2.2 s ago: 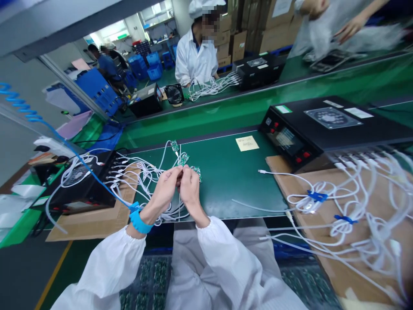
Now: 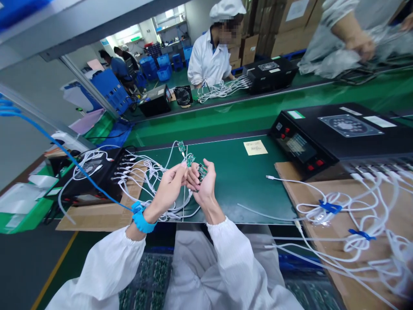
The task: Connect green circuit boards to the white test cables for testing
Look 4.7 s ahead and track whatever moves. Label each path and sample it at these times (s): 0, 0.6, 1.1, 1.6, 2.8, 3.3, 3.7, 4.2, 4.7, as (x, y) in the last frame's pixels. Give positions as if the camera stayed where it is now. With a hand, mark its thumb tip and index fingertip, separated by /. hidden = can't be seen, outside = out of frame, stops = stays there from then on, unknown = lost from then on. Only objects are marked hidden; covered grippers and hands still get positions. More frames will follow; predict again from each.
stack of green circuit boards: (201, 172) (200, 173) (196, 181) (198, 176) (199, 175) (203, 174) (206, 171) (210, 167) (206, 161)
white test cable: (184, 194) (177, 193) (183, 189) (187, 183) hidden hidden hidden hidden hidden
white test cable: hidden hidden hidden hidden (195, 212) (195, 212) (191, 201) (197, 178) (191, 171)
left hand: (190, 162)/(184, 179) (190, 188)/(188, 193) (190, 187)/(187, 195) (196, 182)/(193, 187) (187, 166)/(187, 174) (198, 164)/(194, 173) (197, 163)/(201, 171) (204, 179)/(199, 186) (198, 172)/(197, 181)
right hand: (202, 158)/(199, 174) (204, 152)/(195, 165) (199, 154)/(204, 172) (200, 153)/(209, 168) (192, 157)/(194, 169) (193, 156)/(195, 165) unknown

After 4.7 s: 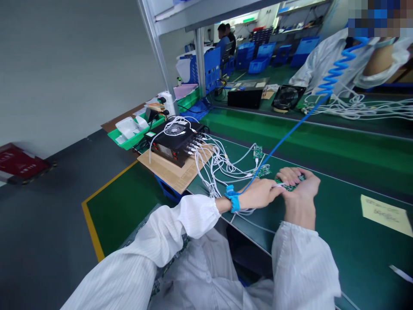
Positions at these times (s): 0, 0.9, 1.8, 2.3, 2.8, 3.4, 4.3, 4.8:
stack of green circuit boards: (294, 183) (323, 183) (272, 177) (265, 171) (267, 173) (270, 176) (270, 171) (275, 172)
white test cable: (277, 185) (255, 196) hidden hidden hidden hidden hidden hidden
white test cable: hidden hidden (260, 184) (259, 167) (261, 177) (258, 182) (261, 179) (267, 178)
left hand: (285, 190)/(277, 198) (273, 181)/(262, 193) (272, 170)/(260, 172) (261, 166)/(255, 170) (270, 165)/(254, 165) (270, 187)/(255, 194) (266, 180)/(258, 186) (271, 180)/(265, 186)
right hand: (298, 170)/(301, 177) (334, 164)/(337, 175) (281, 162)/(271, 172) (269, 154)/(255, 167) unknown

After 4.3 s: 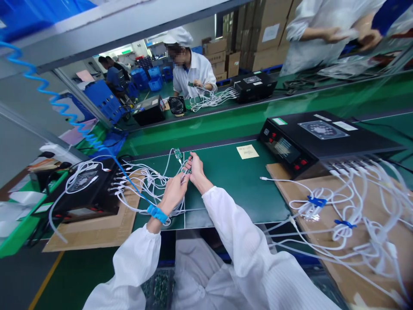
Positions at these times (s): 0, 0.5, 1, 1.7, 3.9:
stack of green circuit boards: (188, 167) (192, 165) (194, 164) (200, 163) (191, 157)
white test cable: (184, 177) (187, 174) (189, 173) (194, 181) hidden
left hand: (188, 176)/(187, 184) (190, 174)/(191, 180) (192, 172)/(192, 179) (209, 188)/(201, 176) (179, 176)/(177, 184)
right hand: (190, 152)/(192, 158) (192, 152)/(197, 157) (193, 151)/(198, 155) (198, 145)/(201, 152) (203, 144)/(202, 150)

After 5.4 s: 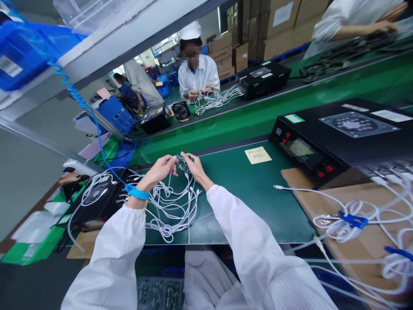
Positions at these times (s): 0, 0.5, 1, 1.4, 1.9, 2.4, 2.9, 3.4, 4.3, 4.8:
stack of green circuit boards: (185, 164) (189, 162) (189, 165) (189, 163) (189, 164) (189, 164) (192, 164) (197, 165) (195, 161) (221, 155)
white test cable: (171, 168) (177, 163) hidden hidden hidden hidden (187, 175) (189, 174) (187, 170) (174, 174)
left hand: (178, 157)/(178, 162) (183, 158)/(182, 165) (186, 154)/(181, 165) (183, 155)/(181, 165) (183, 157)/(183, 165) (181, 157)/(183, 165) (185, 153)/(185, 163) (191, 172)/(190, 178) (188, 170)/(189, 174) (178, 173)/(180, 178)
right hand: (181, 151)/(182, 159) (179, 151)/(181, 160) (183, 150)/(184, 160) (181, 151)/(182, 160) (182, 152)/(182, 159) (181, 153)/(183, 160) (189, 148)/(192, 157) (199, 148)/(201, 158) (196, 149)/(200, 154) (221, 142)/(223, 148)

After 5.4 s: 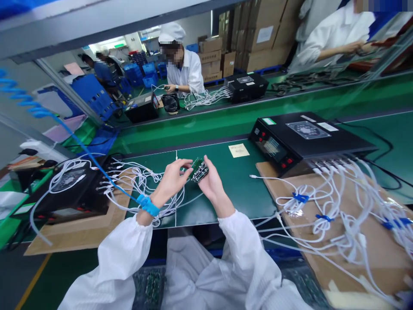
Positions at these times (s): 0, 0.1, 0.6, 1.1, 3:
stack of green circuit boards: (199, 171) (199, 175) (211, 195) (255, 249) outside
left hand: (192, 168)/(195, 162) (192, 171)/(194, 166) (204, 189)/(203, 181) (249, 248)/(247, 226) (226, 214)/(218, 190)
right hand: (204, 153)/(202, 159) (205, 159)/(203, 163) (220, 186)/(216, 182) (272, 238)/(261, 220) outside

